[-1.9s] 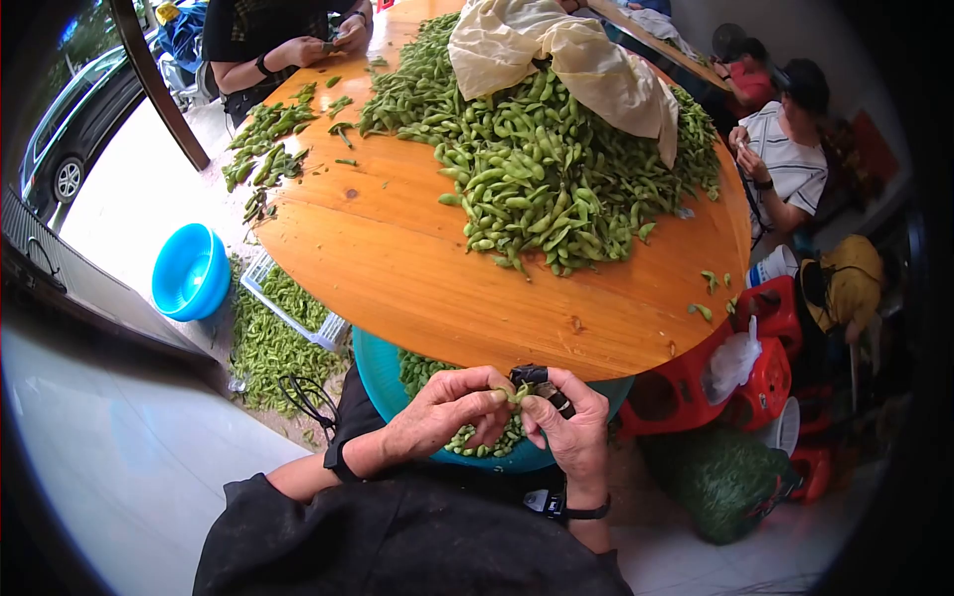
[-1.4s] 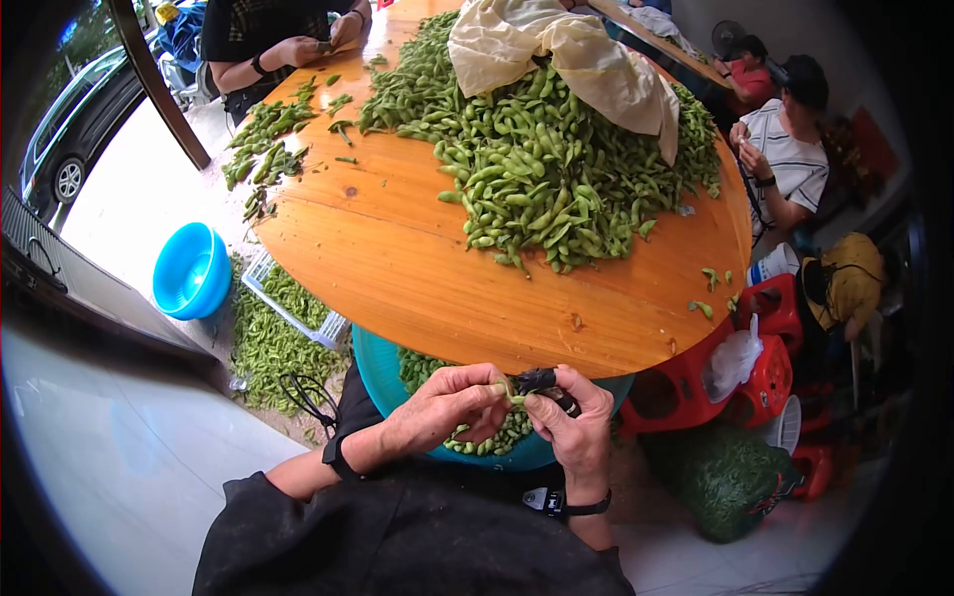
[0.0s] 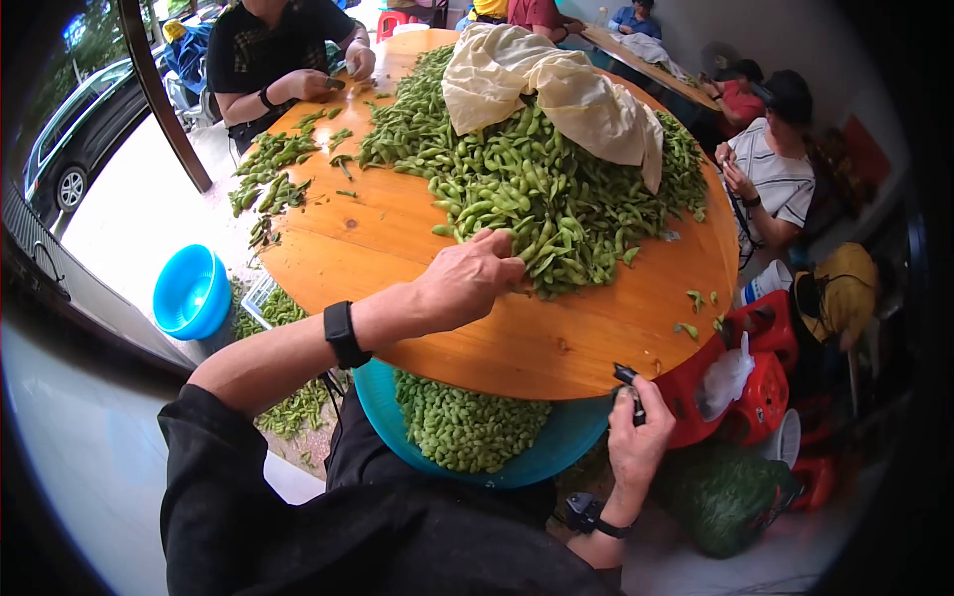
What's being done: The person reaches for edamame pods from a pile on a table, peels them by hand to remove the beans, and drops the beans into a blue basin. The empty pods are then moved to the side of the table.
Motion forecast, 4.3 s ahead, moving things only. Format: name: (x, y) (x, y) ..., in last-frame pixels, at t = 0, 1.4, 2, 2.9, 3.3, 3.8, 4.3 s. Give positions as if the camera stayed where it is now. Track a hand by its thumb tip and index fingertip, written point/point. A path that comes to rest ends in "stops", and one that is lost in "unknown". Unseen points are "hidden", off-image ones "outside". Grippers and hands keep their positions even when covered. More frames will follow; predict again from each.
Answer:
small black pod-shelling tool: (628, 378) (526, 379) (515, 383) (650, 417) (540, 367) (510, 385) (511, 399)
green edamame pod: hidden hidden hidden hidden (508, 345) (505, 398) (511, 413)
left hand: (501, 285)/(521, 283) (517, 408)/(505, 402) (502, 385)/(506, 384) (484, 284)/(482, 281) (497, 355)/(492, 350) (495, 396)/(486, 383) (505, 419)/(508, 391)
right hand: (626, 396)/(626, 381) (526, 400)/(517, 386) (516, 402)/(518, 385) (649, 431)/(653, 415) (539, 388)/(534, 371) (525, 404)/(512, 382) (517, 417)/(512, 408)

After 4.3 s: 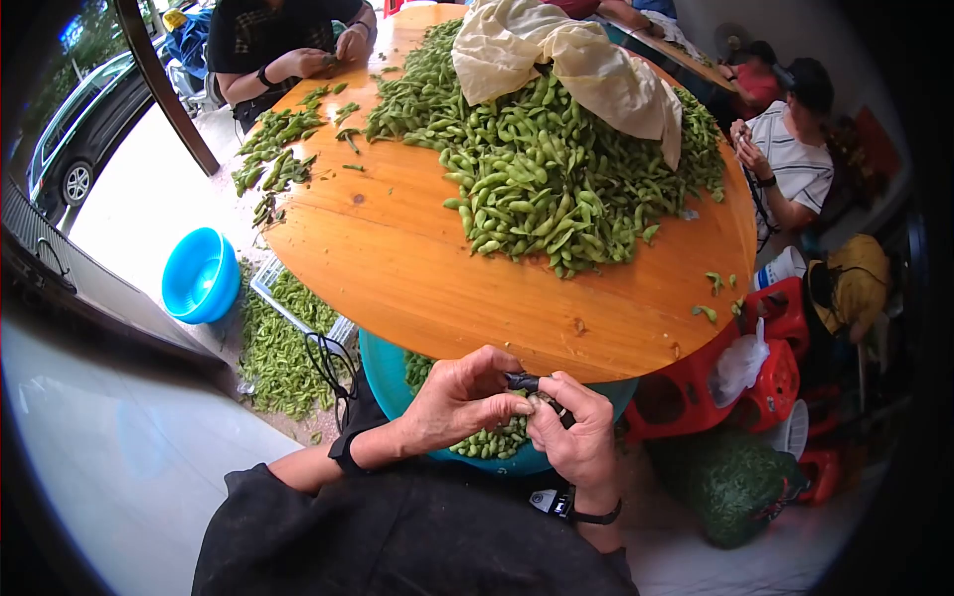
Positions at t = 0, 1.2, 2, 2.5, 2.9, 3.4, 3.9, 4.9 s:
small black pod-shelling tool: (526, 383) (520, 387) (511, 382) (556, 387) (535, 408) (677, 429) (686, 429) (536, 355)
green edamame pod: (526, 398) (505, 401) (504, 393) (542, 398) (529, 417) (667, 429) hidden hidden
left hand: (520, 405)/(524, 375) (496, 395)/(496, 408) (496, 387)/(486, 408) (505, 394)/(515, 406) (522, 410)/(517, 436) (427, 383)/(428, 366) (456, 233)/(459, 235) (512, 374)/(514, 381)
right hand: (532, 403)/(527, 393) (519, 410)/(521, 395) (511, 401)/(515, 388) (552, 405)/(555, 396) (531, 421)/(544, 408) (674, 432)/(682, 422) (682, 423)/(689, 412) (521, 375)/(534, 360)

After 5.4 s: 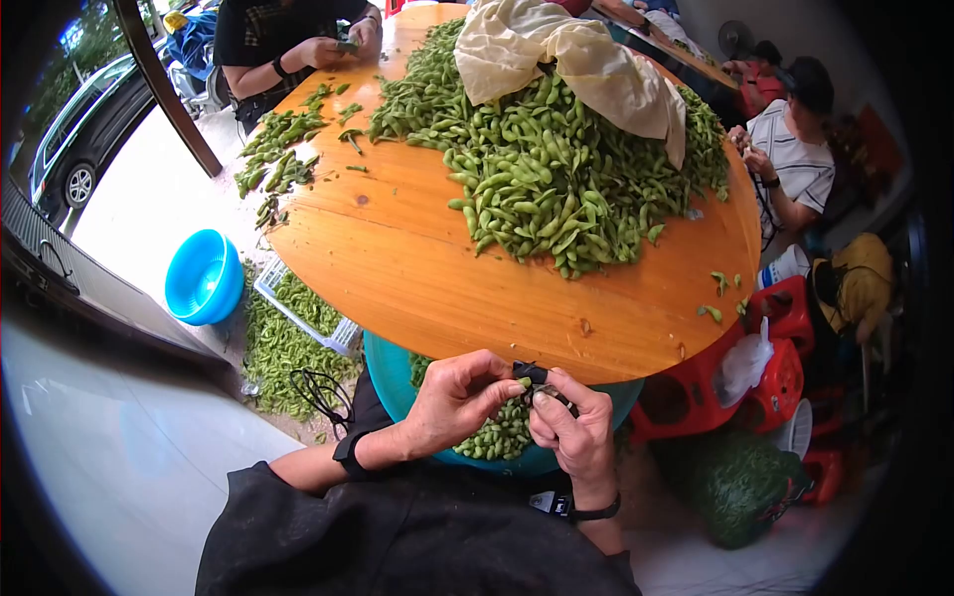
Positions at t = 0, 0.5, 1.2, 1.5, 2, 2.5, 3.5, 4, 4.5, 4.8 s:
small black pod-shelling tool: (532, 372) (528, 388) (524, 383) (535, 378) (538, 379) (531, 381) (588, 384) (696, 426) (572, 367) (522, 347)
green edamame pod: (525, 384) (522, 401) (523, 400) (522, 394) (515, 401) (501, 401) (574, 397) hidden hidden hidden
green edamame pod: hidden hidden hidden hidden hidden hidden hidden hidden (454, 256) (516, 351)
left hand: (519, 387)/(506, 388) (512, 399)/(502, 409) (518, 393)/(514, 400) (501, 373)/(519, 397) (501, 392)/(520, 394) (502, 404)/(511, 383) (504, 423)/(512, 411) (481, 245)/(474, 238) (449, 264)/(443, 253) (500, 369)/(497, 364)
right hand: (538, 400)/(527, 375) (535, 407)/(528, 398) (528, 403)/(529, 384) (540, 394)/(530, 382) (518, 404)/(542, 384) (512, 408)/(533, 387) (574, 403)/(580, 393) (689, 424)/(699, 415) (573, 385)/(574, 368) (532, 368)/(515, 345)

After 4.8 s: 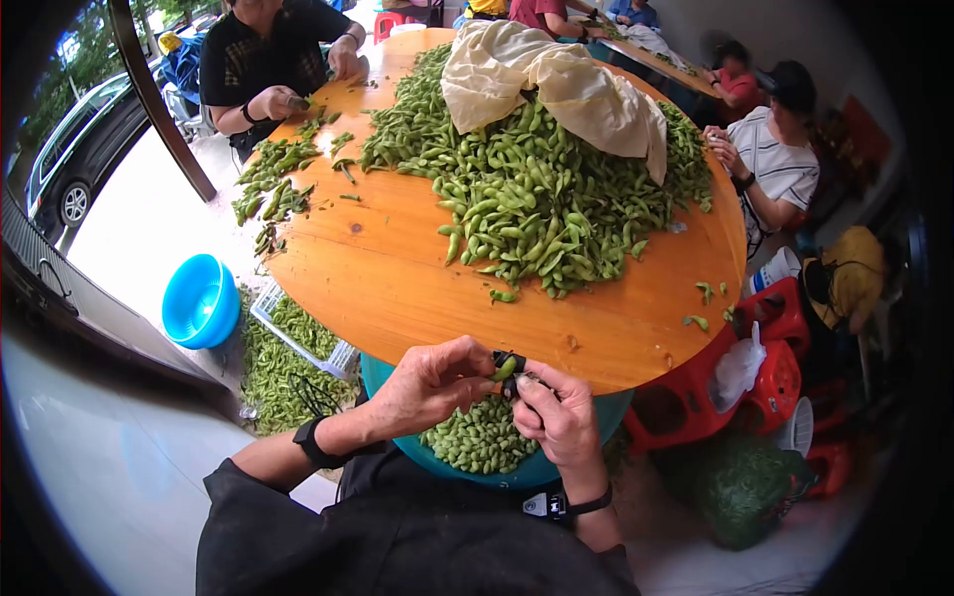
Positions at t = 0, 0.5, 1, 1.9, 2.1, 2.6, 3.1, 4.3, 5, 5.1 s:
small black pod-shelling tool: (511, 364) (509, 372) (508, 399) (517, 393) (517, 391) (533, 380) (531, 384) (531, 382) (523, 390) (525, 390)
green edamame pod: (505, 368) (507, 380) (511, 409) (506, 403) (504, 400) (518, 384) (514, 390) (510, 386) (504, 396) (504, 395)
left hand: (491, 384)/(488, 381) (489, 394)/(489, 383) (495, 413)/(491, 397) (496, 389)/(522, 379) (495, 399)/(526, 379) (513, 391)/(525, 366) (503, 382)/(521, 380) (491, 399)/(510, 380) stops
right hand: (522, 383)/(505, 362) (519, 390)/(506, 368) (526, 407)/(512, 397) (515, 409)/(515, 391) (510, 407)/(512, 390) (531, 400)/(537, 384) (524, 403)/(529, 390) stops

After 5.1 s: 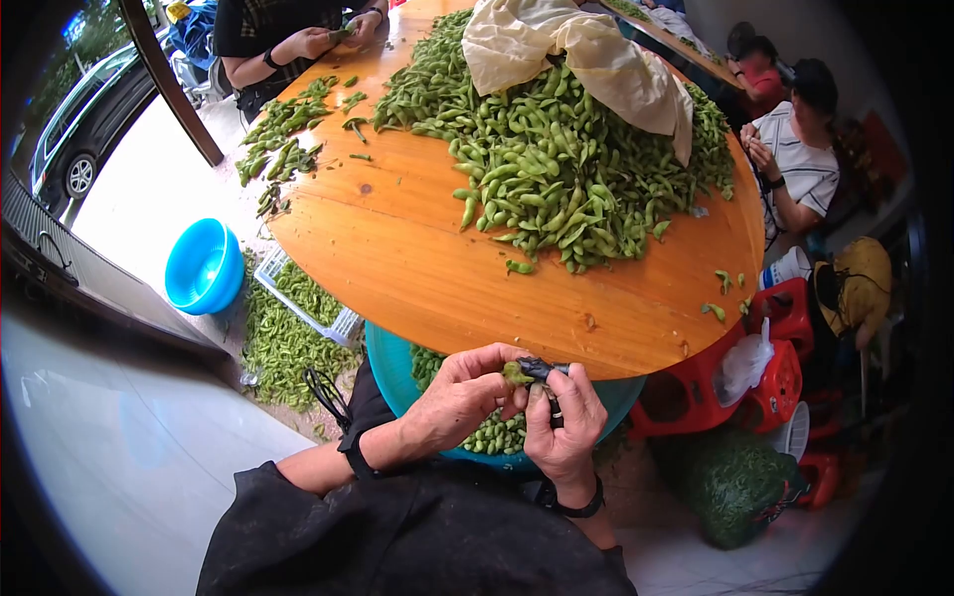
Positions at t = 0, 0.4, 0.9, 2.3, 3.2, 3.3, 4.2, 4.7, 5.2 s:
small black pod-shelling tool: (540, 370) (561, 367) (698, 425) (542, 357) (542, 364) (544, 363) (543, 370) (546, 367) (704, 430)
green edamame pod: (517, 374) (541, 372) hidden hidden hidden hidden hidden hidden hidden
green edamame pod: (520, 267) (520, 267) (519, 261) (535, 368) (531, 382) (534, 378) (521, 381) (521, 382) hidden
left hand: (511, 378)/(533, 361) (510, 378)/(535, 369) (513, 270)/(522, 262) (527, 368)/(521, 339) (533, 367)/(515, 388) (523, 371)/(513, 397) (536, 379)/(528, 402) (520, 394)/(529, 407) (491, 254)/(497, 250)
right hand: (537, 389)/(545, 374) (552, 388)/(557, 375) (693, 428)/(700, 413) (550, 375)/(543, 360) (537, 384)/(542, 366) (548, 378)/(540, 365) (543, 385)/(555, 370) (547, 379)/(537, 368) (693, 433)/(698, 419)

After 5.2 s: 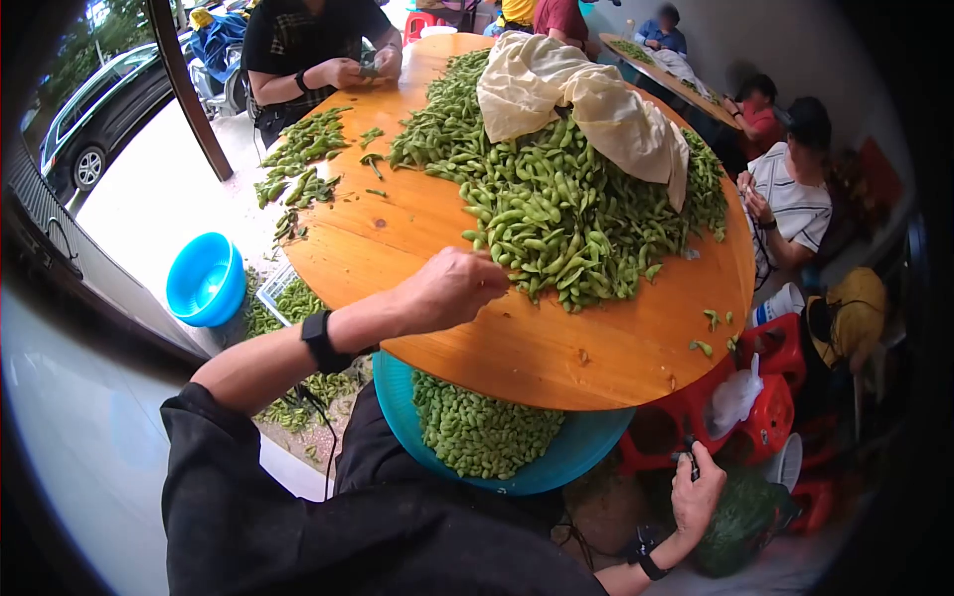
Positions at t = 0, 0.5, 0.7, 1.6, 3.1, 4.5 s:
small black pod-shelling tool: (690, 457) (619, 423) (547, 384) (531, 394) (676, 461) (537, 403)
green edamame pod: hidden (497, 269) (521, 354) (527, 402) (648, 445) hidden
green edamame pod: hidden hidden (470, 299) (470, 299) hidden (535, 415)
left hand: (496, 292)/(502, 288) (487, 279)/(477, 268) (506, 361)/(500, 358) (529, 412)/(533, 392) (475, 326)/(471, 312) (525, 415)/(532, 396)
right hand: (679, 460)/(684, 448) (617, 434)/(620, 419) (549, 407)/(545, 393) (536, 412)/(534, 397) (672, 463)/(677, 448) (540, 425)/(536, 407)

